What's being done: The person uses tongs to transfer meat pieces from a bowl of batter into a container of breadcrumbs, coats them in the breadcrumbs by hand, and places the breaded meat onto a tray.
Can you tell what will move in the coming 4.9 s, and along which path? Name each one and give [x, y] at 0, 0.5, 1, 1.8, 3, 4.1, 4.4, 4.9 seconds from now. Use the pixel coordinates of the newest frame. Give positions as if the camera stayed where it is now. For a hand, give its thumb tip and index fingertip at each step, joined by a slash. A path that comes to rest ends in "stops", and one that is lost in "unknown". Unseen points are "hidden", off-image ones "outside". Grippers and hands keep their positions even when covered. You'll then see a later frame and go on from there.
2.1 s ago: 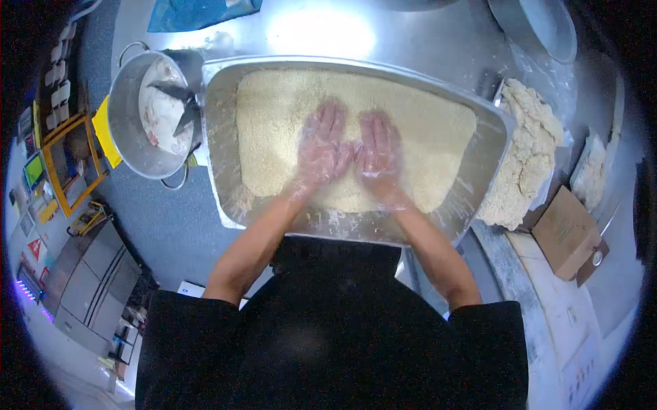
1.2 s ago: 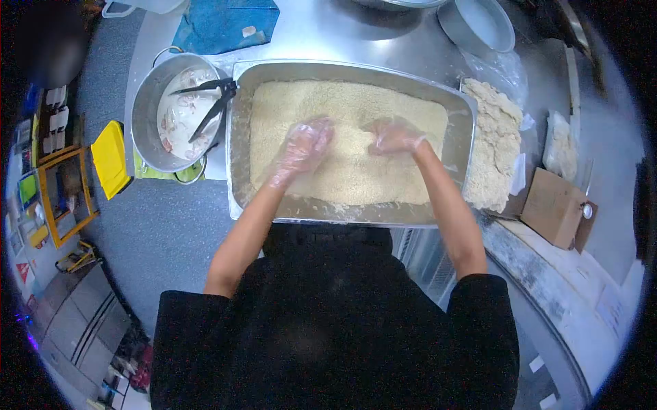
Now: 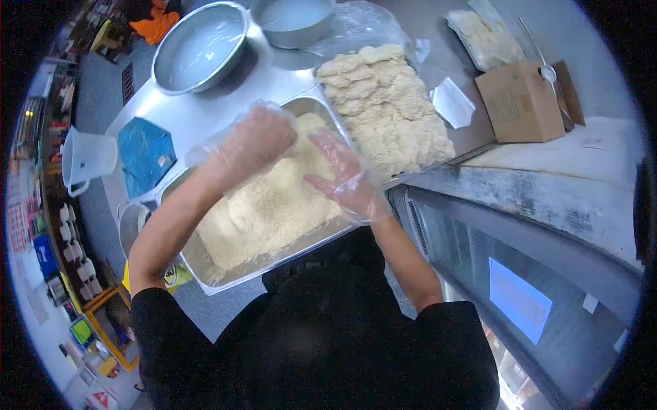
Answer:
breaded meat strip: [295, 152] [398, 100] [383, 100] [383, 100] [383, 100] [383, 100] [383, 100] hidden
breaded meat piece: hidden hidden hidden [256, 196] [320, 135] [362, 114] [362, 114] hidden
left hand: [285, 146]/[276, 141] [394, 91]/[395, 81] [392, 83]/[393, 76] [218, 256]/[215, 252] [302, 132]/[299, 127] [360, 104]/[353, 97] [243, 210]/[241, 211] [221, 267]/[218, 259]
right hand: [308, 175]/[314, 138] [407, 106]/[412, 104] [413, 109]/[416, 110] [233, 216]/[239, 197] [325, 154]/[329, 126] [389, 124]/[384, 122] [293, 198]/[280, 184] [144, 249]/[135, 223]

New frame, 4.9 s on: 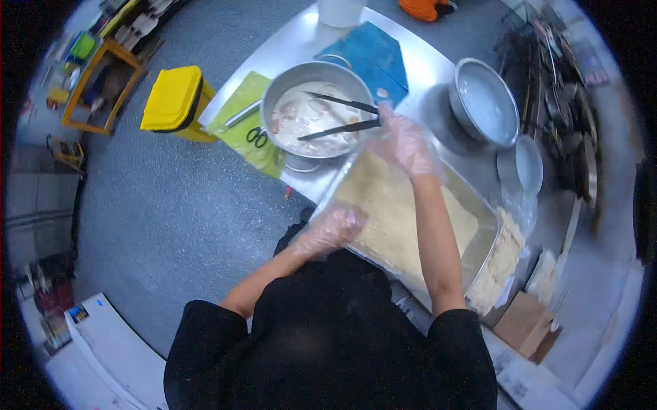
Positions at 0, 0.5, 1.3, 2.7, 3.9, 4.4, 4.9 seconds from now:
black tongs: [347, 116] [317, 112] [299, 80] [363, 77] [346, 153] [449, 230] [389, 127]
broad meat piece: hidden hidden [293, 113] [334, 79] [316, 149] [421, 194] [391, 226]
right hand: [367, 137]/[385, 112] [327, 105]/[331, 98] [305, 64]/[303, 58] [389, 84]/[395, 70] [371, 178]/[367, 147] [469, 266]/[476, 243] [415, 153]/[415, 120]

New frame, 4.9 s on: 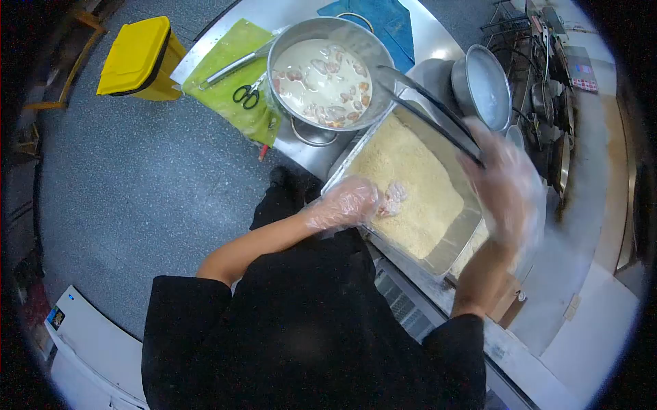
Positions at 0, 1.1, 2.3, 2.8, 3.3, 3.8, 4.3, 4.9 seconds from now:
black tongs: [433, 115] [402, 60] [399, 144] [484, 236] [465, 213] [357, 99] [384, 100] [384, 100]
narrow meat piece: hidden [347, 40] [341, 125] [441, 186] [407, 218] [407, 218] [407, 218] hidden
left hand: [370, 206]/[367, 202] [383, 217]/[370, 201] [374, 207]/[369, 203] [371, 205]/[367, 201] [372, 208]/[368, 202] [378, 198]/[372, 190] [402, 146]/[405, 131] [404, 200]/[393, 166]
right hand: [470, 155]/[478, 125] [445, 85]/[457, 79] [457, 186]/[462, 154] [503, 270]/[514, 252] [481, 249]/[495, 235] [379, 100]/[380, 88] [443, 204]/[446, 197] [423, 211]/[426, 199]

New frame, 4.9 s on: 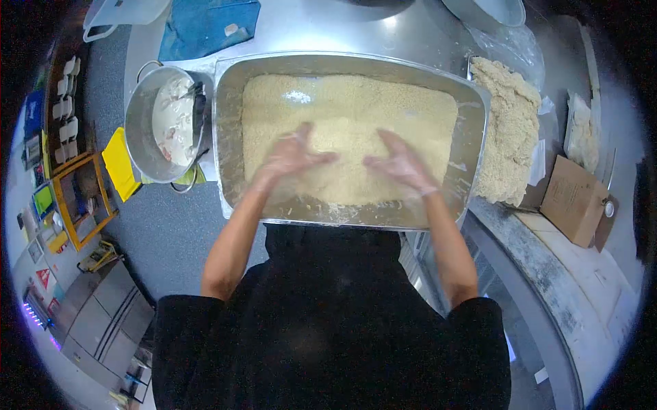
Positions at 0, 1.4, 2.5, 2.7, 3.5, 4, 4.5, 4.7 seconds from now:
narrow meat piece: hidden hidden [369, 136] [374, 139] [360, 117] [360, 117] hidden hidden
left hand: [331, 156]/[306, 123] [340, 100]/[332, 78] [335, 155]/[327, 126] [323, 156]/[325, 132] [311, 185]/[298, 184] [309, 184]/[301, 172] [337, 109]/[333, 83] [336, 122]/[332, 96]
right hand: [368, 155]/[384, 128] [362, 114]/[373, 91] [372, 146]/[363, 119] [382, 147]/[378, 124] [389, 179]/[393, 154] [388, 155]/[393, 136] [369, 105]/[381, 83] [351, 121]/[358, 95]

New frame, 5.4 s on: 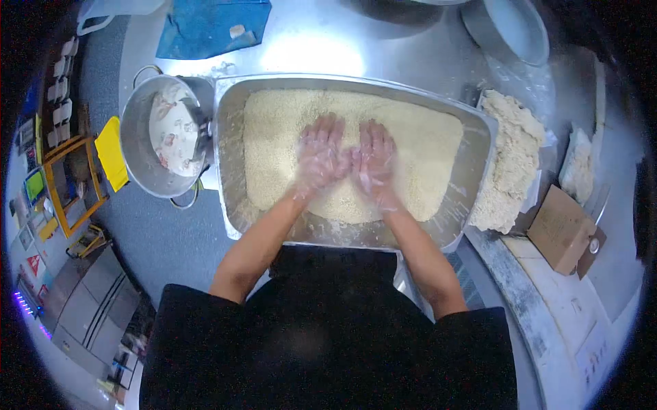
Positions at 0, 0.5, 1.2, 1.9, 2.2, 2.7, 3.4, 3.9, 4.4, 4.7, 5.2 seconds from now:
broad meat piece: hidden [333, 165] [328, 147] hidden hidden hidden hidden hidden hidden hidden hidden
narrow meat piece: hidden [382, 165] [377, 169] [377, 169] [378, 170] [378, 171] [379, 172] [402, 184] [502, 216] [514, 181] [509, 176]
left hand: [352, 149]/[338, 119] [324, 182]/[331, 154] [308, 207]/[301, 194] [347, 205]/[339, 197] [347, 137]/[335, 114] [351, 150]/[341, 126] [331, 180]/[327, 141] [376, 157]/[377, 144] [499, 206]/[498, 187] [513, 164]/[513, 153] [531, 160]/[529, 142]
right hand: [352, 151]/[363, 126] [379, 168]/[376, 146] [395, 210]/[402, 191] [365, 207]/[369, 194] [381, 154]/[398, 133] [356, 146]/[367, 122] [377, 163]/[377, 150] [408, 208]/[440, 169] [494, 224]/[505, 201] [514, 194]/[516, 187] [511, 192]/[515, 188]

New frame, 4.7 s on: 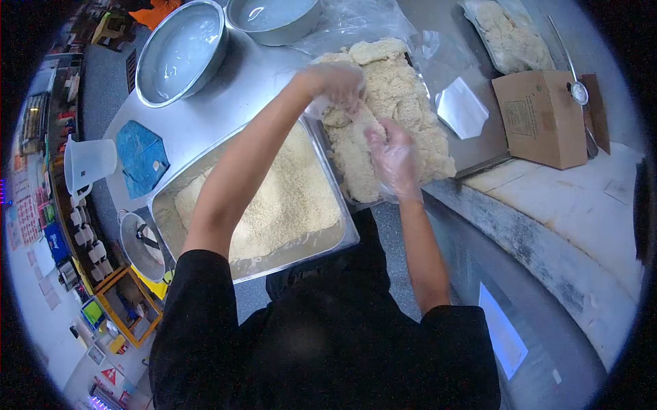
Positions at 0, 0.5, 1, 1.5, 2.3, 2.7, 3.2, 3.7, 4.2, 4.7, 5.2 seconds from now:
broad meat piece: hidden hidden hidden [216, 211] [219, 207] [324, 139] [349, 127] [344, 127] [319, 141] hidden hidden
narrow meat piece: [366, 121] [360, 121] [329, 143] hidden hidden hidden hidden hidden hidden hidden hidden
left hand: [351, 108]/[352, 97] [359, 86]/[348, 73] [202, 250]/[200, 245] [188, 273]/[186, 266] [201, 195]/[199, 196] [307, 125]/[307, 114] [344, 95]/[347, 86] [336, 103]/[333, 97] [248, 174]/[242, 171] [205, 273]/[206, 274] [199, 273]/[202, 273]
right hand: [370, 133]/[379, 124] [376, 133]/[382, 125] [223, 198]/[217, 190] [220, 220]/[219, 206] [234, 220]/[232, 189] [330, 155]/[340, 136] [361, 130]/[365, 124] [351, 129]/[353, 119] [298, 182]/[291, 172] [146, 251]/[133, 229] [134, 255]/[136, 247]

